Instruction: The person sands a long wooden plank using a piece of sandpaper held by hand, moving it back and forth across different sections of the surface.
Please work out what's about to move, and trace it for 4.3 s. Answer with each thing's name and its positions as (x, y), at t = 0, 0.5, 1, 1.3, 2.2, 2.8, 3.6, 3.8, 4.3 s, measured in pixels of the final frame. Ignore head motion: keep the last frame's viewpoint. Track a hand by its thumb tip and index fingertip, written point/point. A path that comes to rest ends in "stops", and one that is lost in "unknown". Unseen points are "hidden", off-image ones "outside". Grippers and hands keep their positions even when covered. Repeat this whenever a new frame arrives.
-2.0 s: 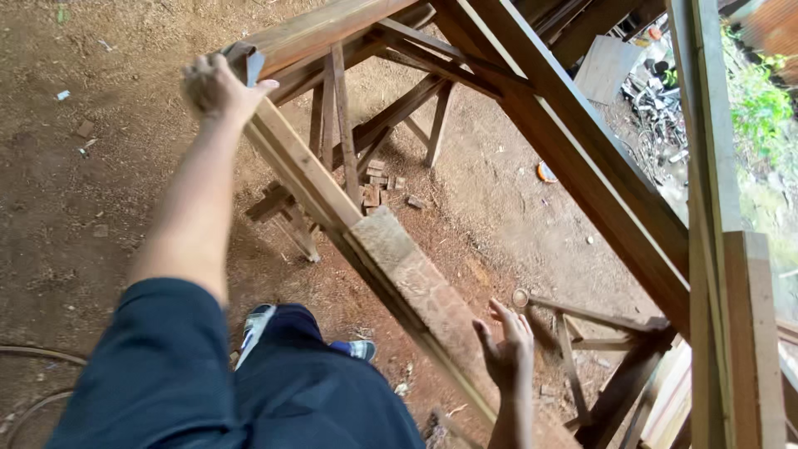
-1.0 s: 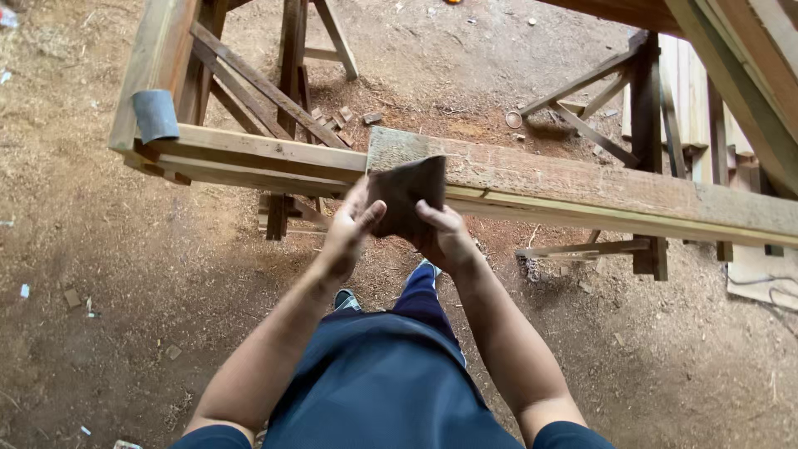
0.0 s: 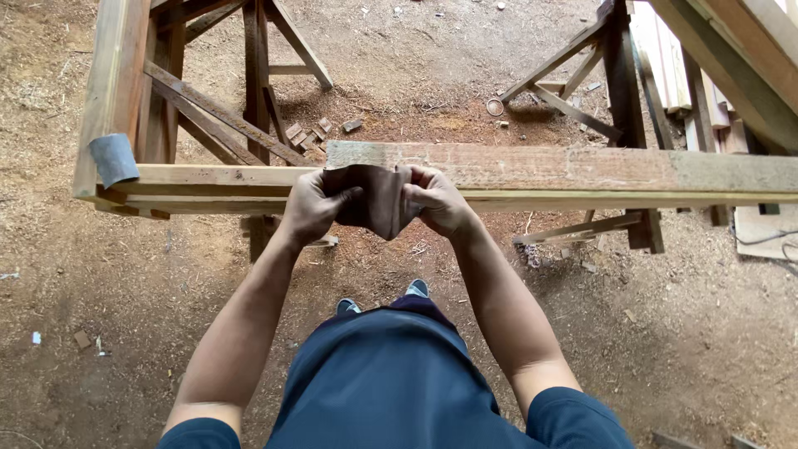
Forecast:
dark brown sandpaper sheet: (370, 200) (406, 161) (414, 150) (426, 144) (397, 161) (397, 148) stops
left hand: (357, 188)/(355, 180) (370, 140)/(351, 157) (367, 107)/(351, 129) (416, 86)/(402, 110) (380, 185)/(375, 190) (372, 164)/(365, 145) (388, 173)/(380, 165) (393, 162)/(366, 122) (382, 153)/(377, 138)
right hand: (409, 180)/(398, 174) (456, 136)/(441, 144) (446, 155)/(449, 136) (437, 149)/(440, 107) (424, 192)/(408, 178) (408, 157)/(418, 126) (388, 126)/(397, 125) (389, 121)/(388, 124) (415, 117)/(401, 119)

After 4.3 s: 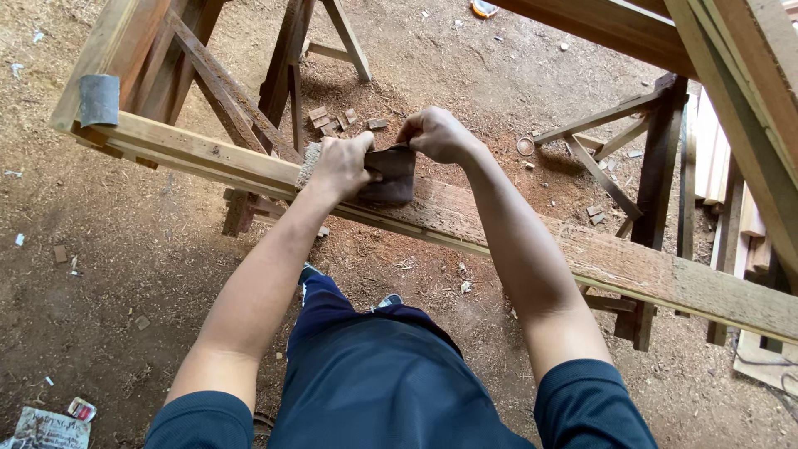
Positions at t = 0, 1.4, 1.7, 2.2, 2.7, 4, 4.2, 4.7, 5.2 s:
dark brown sandpaper sheet: (388, 176) (399, 192) (386, 180) (382, 174) (338, 159) (491, 170) (470, 181) (554, 177) (550, 173)
long rough wooden plank: (579, 249) (579, 249) (579, 249) (579, 249) (579, 249) (560, 212) (558, 216) (548, 226) (540, 218)
left hand: (370, 171)/(369, 154) (398, 172)/(389, 167) (377, 156)/(375, 152) (311, 127)/(315, 127) (312, 128)/(319, 131) (344, 150)/(333, 108) (342, 206)/(346, 136) (318, 195)/(324, 131) (323, 207)/(320, 146)
right hand: (413, 146)/(399, 143) (404, 180)/(395, 168) (395, 184)/(389, 162) (352, 182)/(380, 150) (315, 172)/(331, 139) (499, 174)/(483, 192) (477, 184)/(486, 178) (566, 188)/(554, 171) (566, 173)/(547, 190)

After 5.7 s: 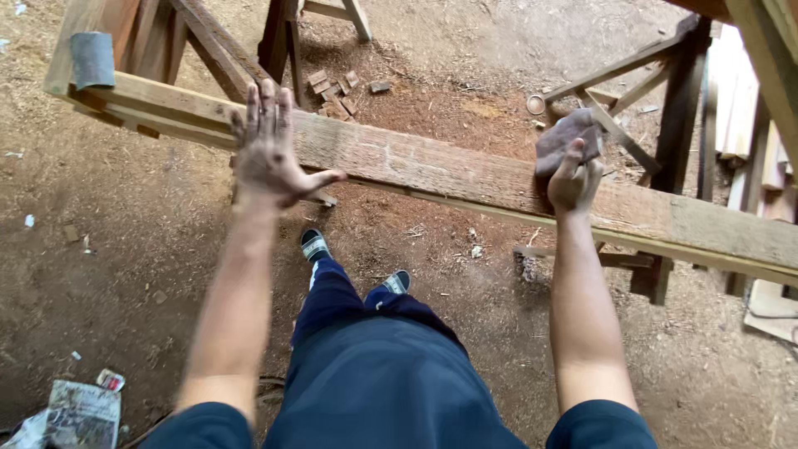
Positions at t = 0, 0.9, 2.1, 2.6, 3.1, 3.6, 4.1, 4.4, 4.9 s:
dark brown sandpaper sheet: (567, 142) (574, 135) (520, 129) (295, 130) (259, 126) (337, 133) (347, 148) (352, 149) (274, 133)
left hand: (352, 177)/(303, 90) (480, 200)/(492, 158) (307, 172)/(292, 95) (298, 164)/(281, 95) (296, 163)/(279, 96) (298, 167)/(280, 100) (293, 167)/(280, 98) (284, 169)/(272, 98) (288, 162)/(280, 98)
right hand: (583, 141)/(560, 146) (588, 135)/(566, 145) (499, 134)/(507, 98) (278, 153)/(278, 116) (261, 134)/(272, 114) (315, 140)/(335, 110) (327, 153)/(364, 106) (351, 141)/(366, 117) (278, 160)/(267, 135)

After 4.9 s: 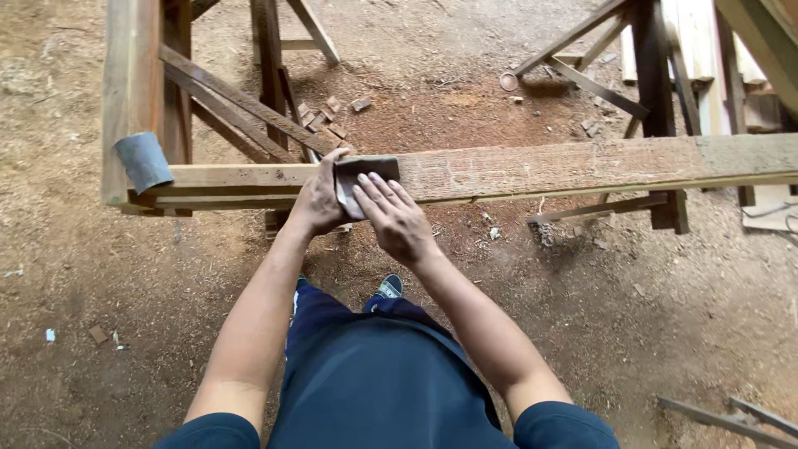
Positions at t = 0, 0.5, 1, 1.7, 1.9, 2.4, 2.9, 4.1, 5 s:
dark brown sandpaper sheet: (367, 183) (367, 183) (363, 181) (449, 163) (579, 164) (654, 143) (636, 181) (468, 142) (626, 164)
left hand: (369, 205)/(350, 149) (367, 191)/(344, 147) (360, 194)/(343, 144) (383, 209)/(368, 139) (381, 200)/(365, 143) (376, 195)/(370, 136) (390, 196)/(373, 137) (394, 201)/(369, 144) (396, 203)/(376, 151)
right hand: (376, 207)/(360, 187) (381, 199)/(360, 188) (377, 197)/(353, 186) (463, 183)/(444, 165) (565, 166)/(557, 152) (618, 136)/(603, 127) (613, 187)/(601, 168) (464, 144)/(443, 141) (610, 177)/(602, 156)

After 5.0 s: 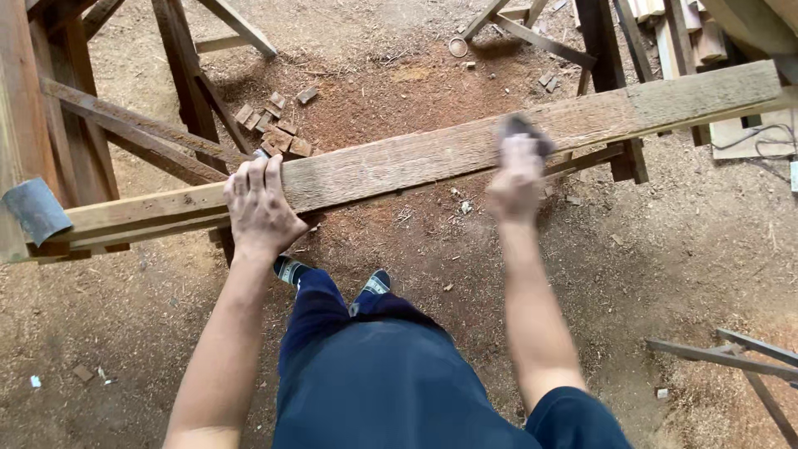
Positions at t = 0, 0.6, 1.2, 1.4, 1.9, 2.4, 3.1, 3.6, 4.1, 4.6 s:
dark brown sandpaper sheet: (525, 138) (465, 139) (414, 154) (440, 145) (387, 164) (368, 165) (411, 155) (357, 172) (357, 174) (442, 171)
left hand: (309, 210)/(273, 161) (311, 223)/(273, 151) (330, 212)/(302, 138) (331, 214)/(302, 140) (329, 216)/(299, 138) (335, 210)/(298, 139) (331, 217)/(286, 141) (354, 212)/(344, 153) (352, 185)/(358, 156) (437, 190)/(440, 157)
right hand: (513, 154)/(501, 133) (458, 149)/(441, 134) (448, 156)/(436, 145) (439, 155)/(421, 150) (394, 179)/(376, 175) (386, 178)/(373, 171) (410, 175)/(399, 158) (348, 204)/(344, 172) (448, 146)/(465, 104) (452, 125)/(447, 128)

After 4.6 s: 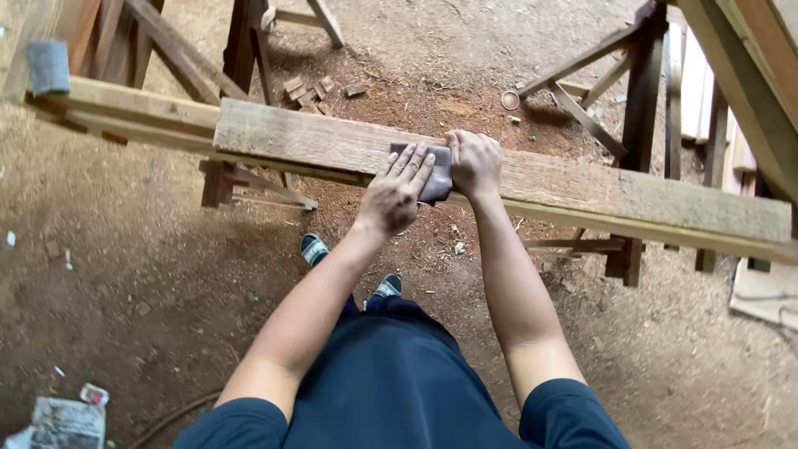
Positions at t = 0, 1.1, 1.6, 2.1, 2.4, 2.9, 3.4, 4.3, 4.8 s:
dark brown sandpaper sheet: (423, 172) (314, 148) (277, 135) (240, 131) (358, 162) (334, 148) (307, 148) (265, 121) (263, 120)
left hand: (411, 187)/(425, 159) (298, 165)/(301, 142) (276, 150)/(266, 115) (246, 143)/(233, 112) (352, 171)/(369, 144) (313, 160)/(324, 133) (285, 145)/(286, 125) (279, 135)/(261, 102) (282, 133)/(260, 106)
right hand: (451, 135)/(448, 138) (447, 143)/(451, 141) (374, 139)/(384, 108) (382, 138)/(385, 116) (387, 138)/(386, 114) (377, 141)/(389, 117) (371, 145)/(386, 118) (375, 143)/(392, 119) (384, 139)/(391, 121)

